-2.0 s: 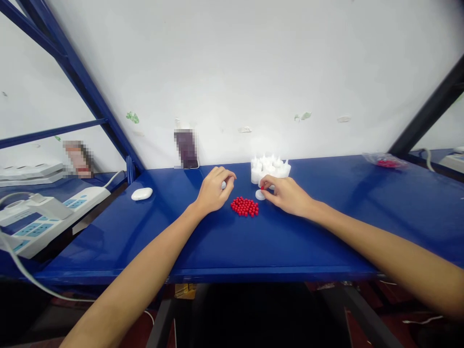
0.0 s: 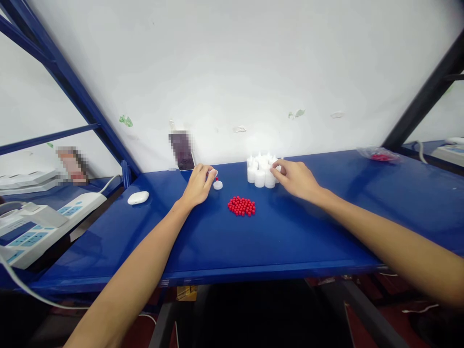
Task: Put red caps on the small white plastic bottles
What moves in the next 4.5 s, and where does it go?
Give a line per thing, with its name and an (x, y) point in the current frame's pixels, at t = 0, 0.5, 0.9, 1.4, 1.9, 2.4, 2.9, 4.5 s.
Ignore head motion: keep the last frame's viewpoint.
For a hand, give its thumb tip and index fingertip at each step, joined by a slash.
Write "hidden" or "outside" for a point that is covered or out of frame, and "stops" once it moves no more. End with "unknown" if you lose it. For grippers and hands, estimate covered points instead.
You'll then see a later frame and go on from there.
white plastic nozzle top: (277, 169) (258, 192) (261, 192) (269, 190) (265, 194) (264, 193) (259, 191) (202, 171)
left hand: (215, 171)/(216, 175) (221, 182)/(223, 174) (252, 205)/(255, 201) (253, 216)/(257, 213) (253, 214)/(256, 214) (253, 188)/(253, 186) (255, 201)/(259, 178) (200, 169)/(204, 176)
right hand: (274, 170)/(272, 171) (261, 186)/(261, 189) (262, 186)/(263, 188) (269, 183)/(271, 188) (264, 187)/(266, 191) (255, 196)/(258, 197) (253, 189)/(255, 187) (259, 193)/(254, 193)

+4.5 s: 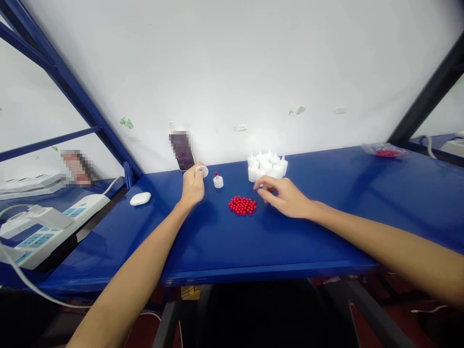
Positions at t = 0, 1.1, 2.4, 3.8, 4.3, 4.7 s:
white plastic nozzle top: (202, 171) (217, 171) stops
left hand: (200, 169)/(205, 176) (220, 175)/(219, 167) (253, 205)/(255, 200) (255, 216)/(259, 211) (257, 215)/(257, 214) (246, 187)/(243, 187)
right hand: (259, 192)/(255, 192) (257, 199)/(253, 201) (267, 181)/(268, 181) (263, 181)/(261, 182) (261, 183)/(258, 185) (257, 196)/(249, 186)

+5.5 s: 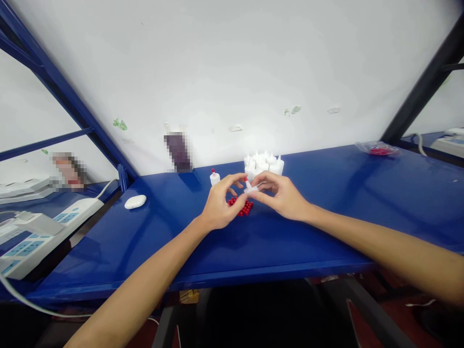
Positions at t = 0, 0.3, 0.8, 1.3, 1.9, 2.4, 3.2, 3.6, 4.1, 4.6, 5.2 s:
white plastic nozzle top: (251, 189) (245, 198) (219, 186) (212, 189) (219, 186) stops
white plastic nozzle top: hidden hidden hidden (274, 172) (267, 184) (256, 198) (256, 186) (260, 184) (251, 196) (245, 199) (214, 178)
small red cap: (246, 179) hidden hidden hidden (218, 181) stops
left hand: (248, 195)/(250, 177) (249, 202)/(252, 192) (223, 181)/(221, 192) (222, 187)/(218, 194) (222, 184)/(216, 177) (232, 189)/(226, 203) (226, 198)/(237, 199) (232, 199)/(235, 200) (245, 189)/(244, 190) (247, 201)/(246, 190) (217, 178)/(217, 182)
right hand: (251, 195)/(254, 189) (249, 201)/(253, 198) (260, 182)/(259, 181) (272, 176)/(270, 172) (269, 174)/(267, 175) (259, 197)/(255, 194) (257, 188)/(263, 193) (256, 186)/(266, 192) (250, 204)/(252, 197) (245, 201)/(249, 207) (253, 187)/(248, 198)

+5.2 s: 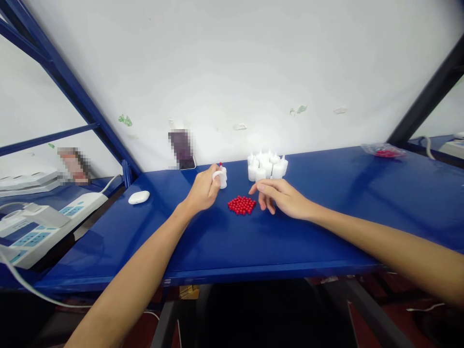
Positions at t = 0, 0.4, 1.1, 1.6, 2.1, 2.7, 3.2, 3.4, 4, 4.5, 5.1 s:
white plastic nozzle top: hidden hidden hidden (271, 181) (268, 187) (265, 191) (262, 197) (261, 200) (252, 199) (223, 178) (215, 174)
small red cap: hidden hidden (216, 165) (220, 175) stops
left hand: (220, 175)/(221, 180) (218, 175)/(220, 171) (214, 178)/(218, 173) (219, 181)/(221, 180) (253, 207)/(256, 199) (257, 210)/(258, 207) (251, 189)/(252, 184) (254, 192)/(254, 186) (254, 203)/(254, 189) (224, 177)/(225, 182) (214, 169)/(213, 179)
right hand: (257, 185)/(251, 197) (262, 188)/(259, 190) (263, 190)/(260, 192) (269, 182)/(268, 181) (270, 185)/(268, 180) (266, 192)/(266, 188) (257, 203)/(267, 204) (257, 208)/(266, 205) (251, 204)/(257, 209) (253, 202)/(250, 203) (264, 185)/(259, 175)

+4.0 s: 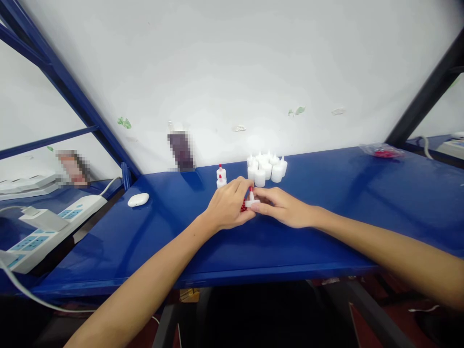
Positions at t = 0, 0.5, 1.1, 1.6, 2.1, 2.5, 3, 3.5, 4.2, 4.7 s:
white plastic nozzle top: (222, 187) (222, 187) (222, 187) (225, 187) (232, 188) (232, 188) (233, 187) (235, 178) (228, 178) (228, 178)
white plastic nozzle top: (221, 182) (221, 182) (221, 182) (225, 183) (232, 183) (232, 184) (233, 183) (234, 175) (228, 174) (228, 174)
white plastic nozzle top: (252, 201) (222, 180) (214, 175) (221, 176) (228, 177) (231, 176) (232, 178) (234, 171) (228, 170) (228, 170)
white plastic nozzle top: hidden hidden hidden hidden hidden hidden hidden hidden (259, 183) (263, 199)
small red cap: (252, 189) hidden hidden (220, 170) (224, 173) (227, 174) (231, 172) (234, 166) (227, 165) (227, 165)
left hand: (254, 205)/(254, 191) (224, 179)/(225, 184) (213, 171)/(213, 181) (222, 181)/(223, 172) (224, 179)/(230, 176) (227, 175)/(234, 170) (232, 188)/(231, 190) (233, 190)/(239, 181) (234, 187)/(239, 186) (224, 183)/(231, 182)
right hand: (251, 206)/(257, 211) (253, 204)/(250, 204) (264, 186)/(258, 176) (264, 190)/(257, 177) (264, 190)/(257, 176) (263, 191)/(257, 176) (264, 191)/(256, 172) (265, 187)/(256, 170) (263, 191)/(255, 184) (258, 206)/(253, 205)

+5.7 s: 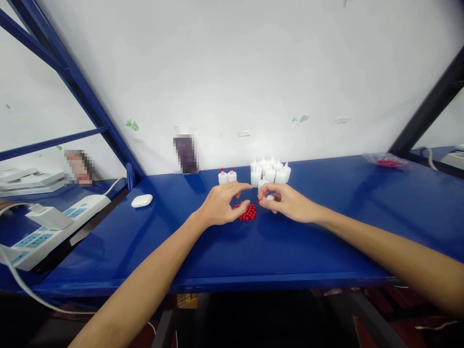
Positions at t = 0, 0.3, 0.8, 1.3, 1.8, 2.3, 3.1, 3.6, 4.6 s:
white plastic nozzle top: (269, 198) (266, 204) (265, 202) (279, 205) (280, 202) (281, 198) (223, 189) stops
small red cap: hidden (260, 200) (254, 198) (267, 202) hidden hidden (222, 184) stops
left hand: (248, 202)/(253, 190) (256, 203)/(264, 197) (253, 201)/(253, 198) (266, 205)/(264, 201) (272, 204)/(265, 206) (271, 199)/(271, 194) (229, 191)/(216, 194) (241, 195)/(240, 201) (256, 219)/(261, 212)
right hand: (260, 204)/(262, 203) (259, 199)/(258, 200) (261, 195)/(262, 195) (266, 198)/(261, 195) (264, 195)/(262, 193) (268, 189)/(265, 184) (270, 189)/(262, 181) (270, 191)/(259, 181) (265, 192)/(261, 181)

